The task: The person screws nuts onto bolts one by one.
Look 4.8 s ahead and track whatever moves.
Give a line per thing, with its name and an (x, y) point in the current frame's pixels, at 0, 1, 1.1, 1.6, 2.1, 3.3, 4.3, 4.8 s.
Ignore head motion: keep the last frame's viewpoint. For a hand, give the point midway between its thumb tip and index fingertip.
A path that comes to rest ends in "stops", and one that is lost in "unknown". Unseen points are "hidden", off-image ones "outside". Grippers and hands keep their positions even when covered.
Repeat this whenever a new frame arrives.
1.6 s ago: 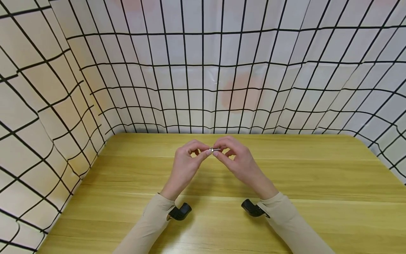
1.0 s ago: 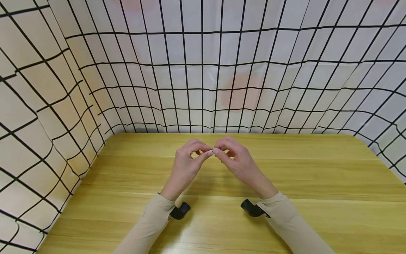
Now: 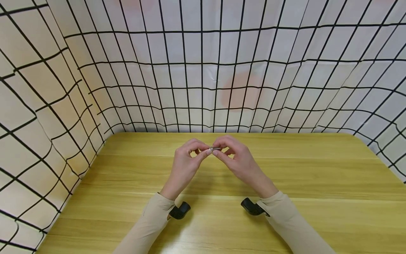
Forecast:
small metal bolt: (214, 148) (212, 148) (212, 149) (213, 149) (213, 153) (216, 165) (217, 169) (218, 171)
small metal nut: (211, 148) (210, 148) (210, 149) (211, 149) (211, 153) (214, 165) (215, 169) (215, 171)
left hand: (219, 150) (217, 148) (217, 148) (217, 148) (218, 152) (221, 164) (222, 170) (223, 170)
right hand: (220, 150) (222, 149) (222, 149) (223, 149) (223, 154) (226, 164) (227, 168) (228, 170)

